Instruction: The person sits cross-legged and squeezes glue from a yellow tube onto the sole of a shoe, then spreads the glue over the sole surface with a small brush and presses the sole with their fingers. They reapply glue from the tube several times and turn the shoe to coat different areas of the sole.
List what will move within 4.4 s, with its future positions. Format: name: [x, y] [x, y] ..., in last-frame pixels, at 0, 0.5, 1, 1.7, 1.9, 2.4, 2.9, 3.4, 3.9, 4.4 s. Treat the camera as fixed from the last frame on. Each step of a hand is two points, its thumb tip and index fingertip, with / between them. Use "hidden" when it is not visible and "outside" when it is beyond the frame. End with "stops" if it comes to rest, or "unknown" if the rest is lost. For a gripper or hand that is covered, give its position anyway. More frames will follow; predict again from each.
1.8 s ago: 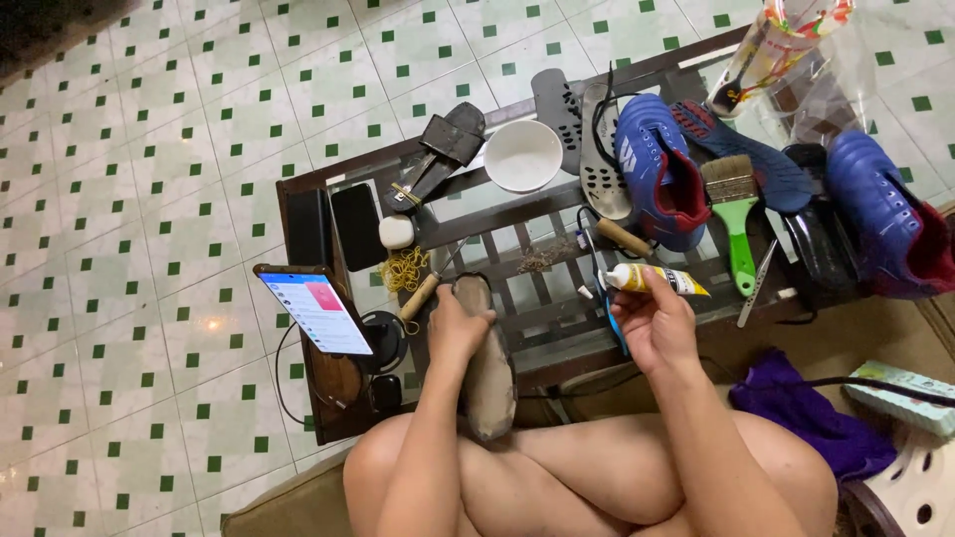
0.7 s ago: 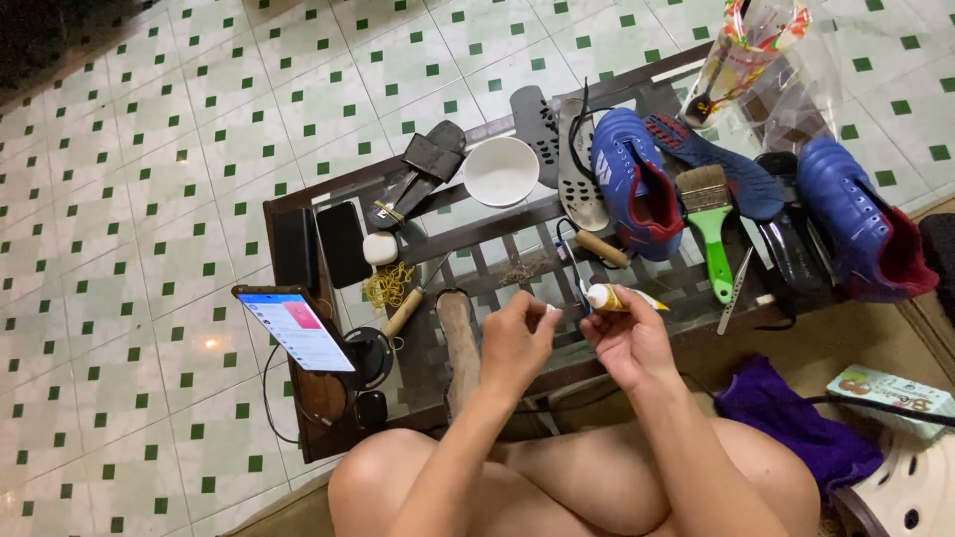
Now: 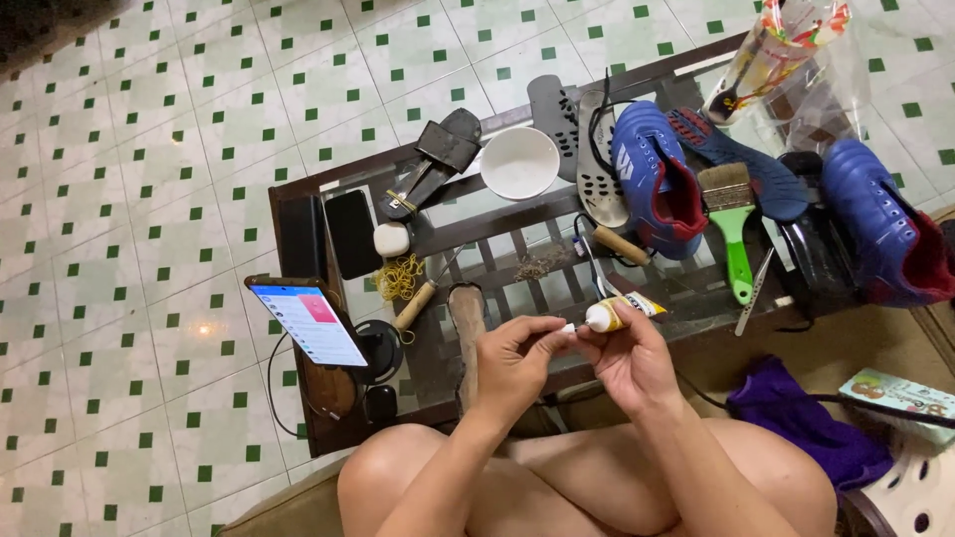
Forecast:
left hand: [565, 330]/[563, 326] [563, 327]/[559, 326] [562, 327]/[561, 325] [564, 329]/[561, 328] [562, 329]/[560, 326] [562, 329]/[560, 326] [560, 332]/[568, 329] [559, 320]/[550, 341] [549, 325]/[537, 343] [549, 326]/[537, 341]
right hand: [625, 303]/[604, 305] [622, 304]/[602, 308] [620, 305]/[600, 306] [619, 305]/[599, 307] [618, 304]/[599, 306] [617, 305]/[597, 309] [612, 305]/[602, 307] [600, 307]/[598, 306] stops

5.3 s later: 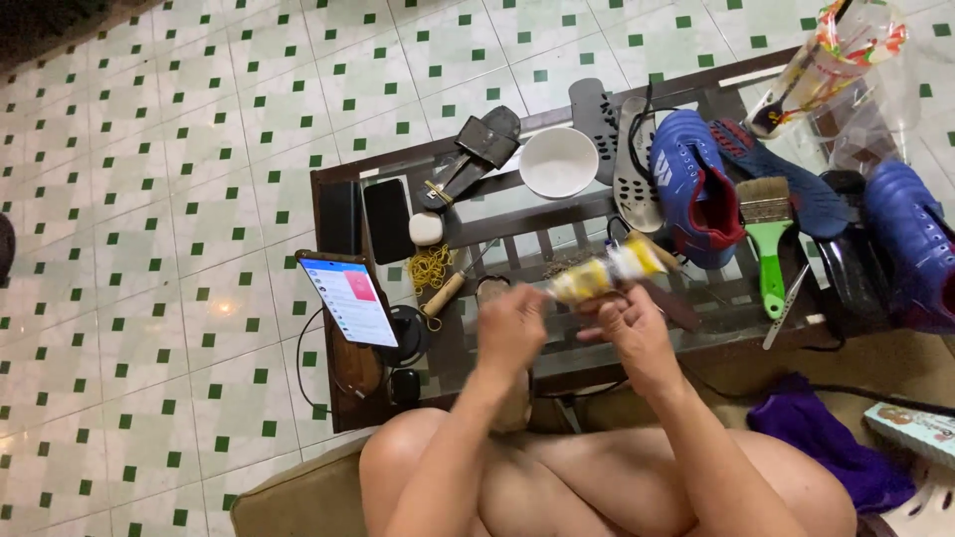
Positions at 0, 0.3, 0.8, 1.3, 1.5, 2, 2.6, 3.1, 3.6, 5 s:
tan shoe sole with black edging: [507, 373] [507, 373] [507, 373] [535, 367] [551, 387] [555, 377] [554, 371] [564, 379] [568, 375] [579, 368]
yellow glue tube: [609, 270] [472, 219] [480, 212] stops
small white glue cap: [546, 294] [446, 253] [460, 254] stops
left hand: [540, 292]/[544, 305] [434, 257]/[444, 261] [525, 306]/[460, 289] [558, 315]/[512, 284] [581, 343]/[542, 304] [580, 344]/[569, 321] [584, 327]/[566, 318] [597, 344]/[581, 333] [596, 339]/[584, 327] [580, 328]/[576, 307]
right hand: [602, 299]/[598, 282] [590, 308]/[590, 297] [592, 310]/[589, 300] [589, 316]/[575, 307] [587, 325]/[571, 337] [584, 337]/[587, 356] [604, 309]/[585, 333] [591, 320]/[601, 350] [593, 317]/[601, 350] [588, 313]/[584, 329]

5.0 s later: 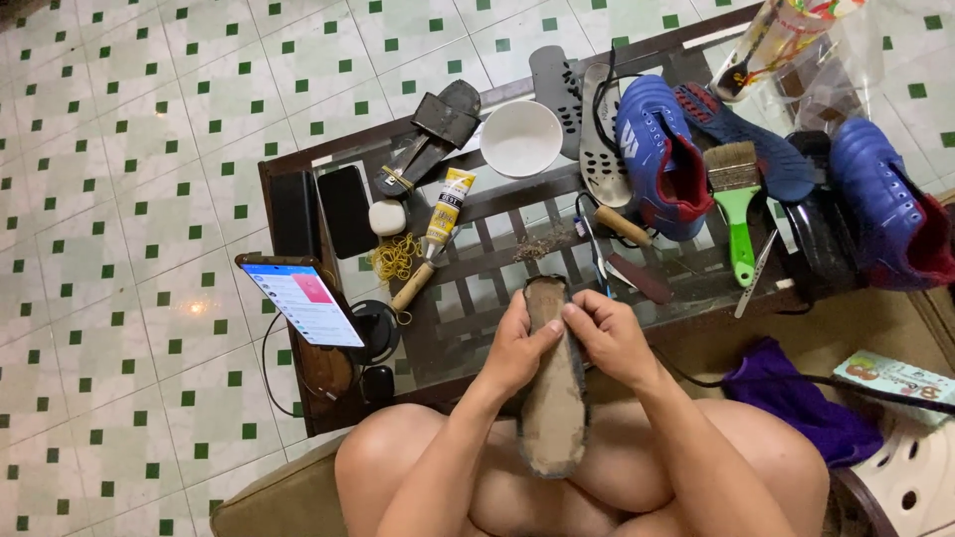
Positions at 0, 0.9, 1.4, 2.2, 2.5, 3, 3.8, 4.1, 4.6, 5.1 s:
tan shoe sole with black edging: [551, 379] [557, 378] [560, 381] [561, 386] [553, 377] [554, 373] [565, 366] [546, 354] [542, 356] [551, 372]
left hand: [560, 324]/[555, 302] [564, 323]/[557, 303] [566, 327]/[559, 301] [571, 334]/[556, 300] [587, 340]/[571, 315] [584, 363]/[578, 309] [575, 352]/[568, 296] [559, 329]/[550, 293] [547, 318]/[542, 295] [568, 344]/[566, 310]
right hand: [566, 308]/[564, 325] [585, 282]/[585, 328] [568, 290]/[573, 331] [566, 282]/[572, 324] [580, 295]/[573, 326] [590, 280]/[580, 325] [602, 284]/[595, 324] [563, 327]/[555, 316] [565, 338]/[544, 327] [621, 271]/[581, 305]

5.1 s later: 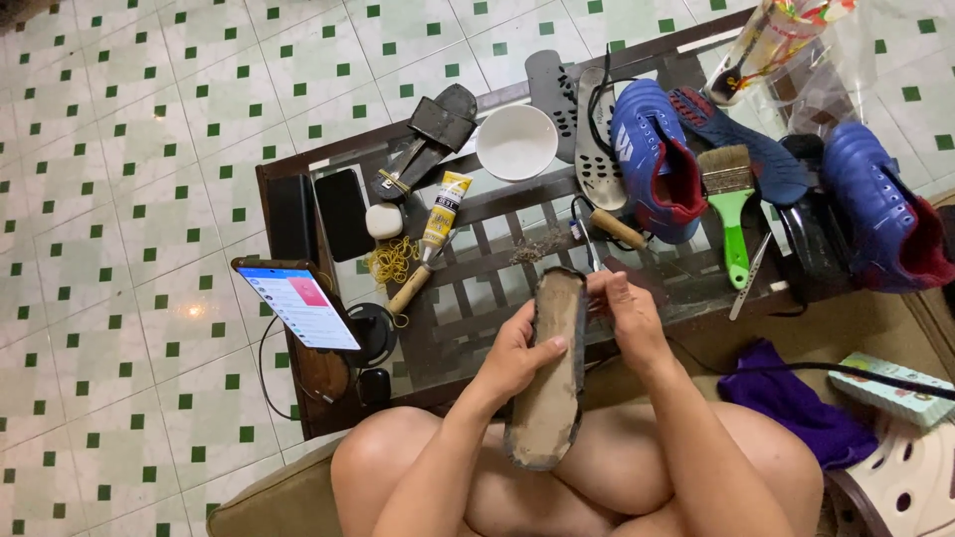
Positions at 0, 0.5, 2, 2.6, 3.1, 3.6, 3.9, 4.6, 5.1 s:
tan shoe sole with black edging: [549, 370] [545, 360] [511, 324] [549, 377] [544, 388] [539, 390] stops
left hand: [566, 341]/[564, 308] [557, 326]/[555, 297] [501, 286]/[488, 267] [560, 346]/[565, 312] [562, 361]/[569, 324] [579, 347]/[567, 346] [584, 348]/[571, 346] [593, 361]/[584, 354] [595, 348]/[583, 351]
right hand: [619, 268]/[579, 303] [563, 312]/[581, 333] [550, 375]/[548, 360] [576, 299]/[585, 323] [580, 305]/[579, 318] [582, 313]/[573, 323] [580, 315]/[586, 340] [590, 316]/[579, 331] [588, 314]/[577, 323]

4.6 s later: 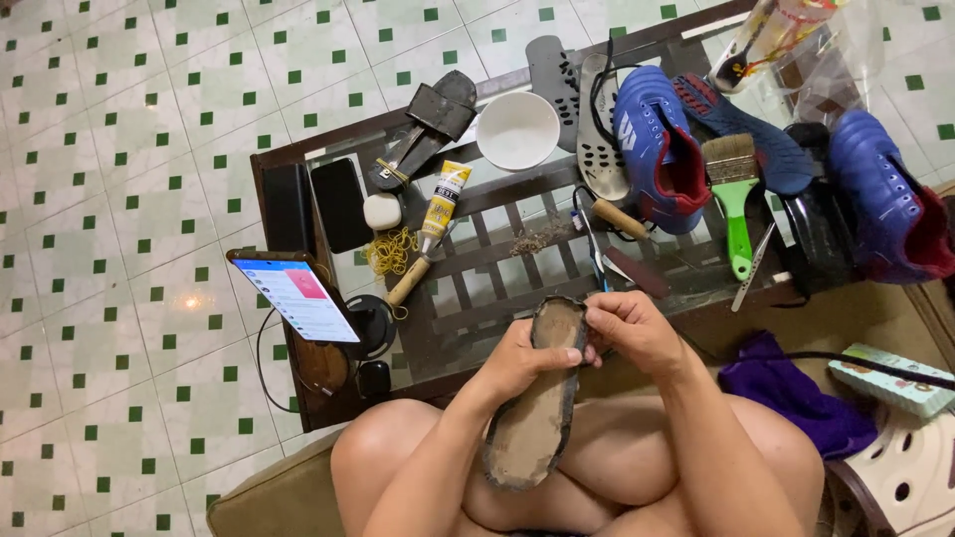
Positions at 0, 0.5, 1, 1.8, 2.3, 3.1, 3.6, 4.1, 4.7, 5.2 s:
tan shoe sole with black edging: [540, 392] [542, 391] [544, 391] [539, 381] [535, 377] [544, 383] [542, 380] [537, 373] [541, 376] [541, 359]
left hand: [595, 356]/[586, 348] [597, 343]/[584, 346] [597, 346]/[586, 347] [580, 335]/[565, 339] [577, 337]/[561, 338] [581, 341]/[567, 342] [574, 333]/[567, 334] [556, 338]/[554, 325] [562, 348]/[552, 333] [534, 284]/[593, 311]
right hand: [591, 310]/[580, 325] [590, 308]/[578, 317] [592, 294]/[588, 323] [579, 311]/[575, 319] [583, 305]/[572, 315] [572, 304]/[574, 326] [571, 310]/[571, 326] [581, 297]/[565, 308] [563, 292]/[566, 320] [570, 323]/[563, 314]

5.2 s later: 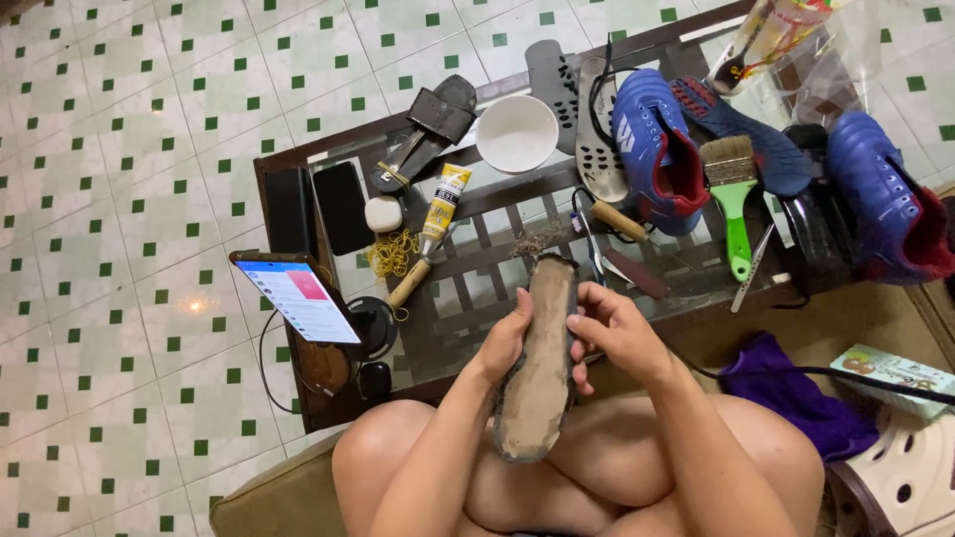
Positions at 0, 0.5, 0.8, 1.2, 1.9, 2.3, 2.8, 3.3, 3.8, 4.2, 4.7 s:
tan shoe sole with black edging: [542, 359] [551, 369] [540, 360] [552, 373] [541, 360] [545, 362] [546, 372] [546, 374] [551, 373] stops
left hand: [534, 284]/[593, 311] [575, 322]/[594, 342] [576, 349]/[582, 311] [592, 384]/[595, 347] [521, 286]/[583, 315] [598, 342]/[584, 335] [617, 357]/[588, 341] [600, 362]/[592, 360] [607, 360]/[591, 342] [604, 360]/[591, 341] [609, 364]/[599, 339]
right hand: [571, 324]/[563, 315] [585, 284]/[576, 319] [560, 323]/[563, 312] [576, 284]/[580, 325] [563, 301]/[574, 322] [593, 280]/[585, 311] [589, 283]/[589, 310] [601, 283]/[586, 311] [588, 293]/[582, 312] [587, 297]/[579, 309] [577, 288]/[580, 318]

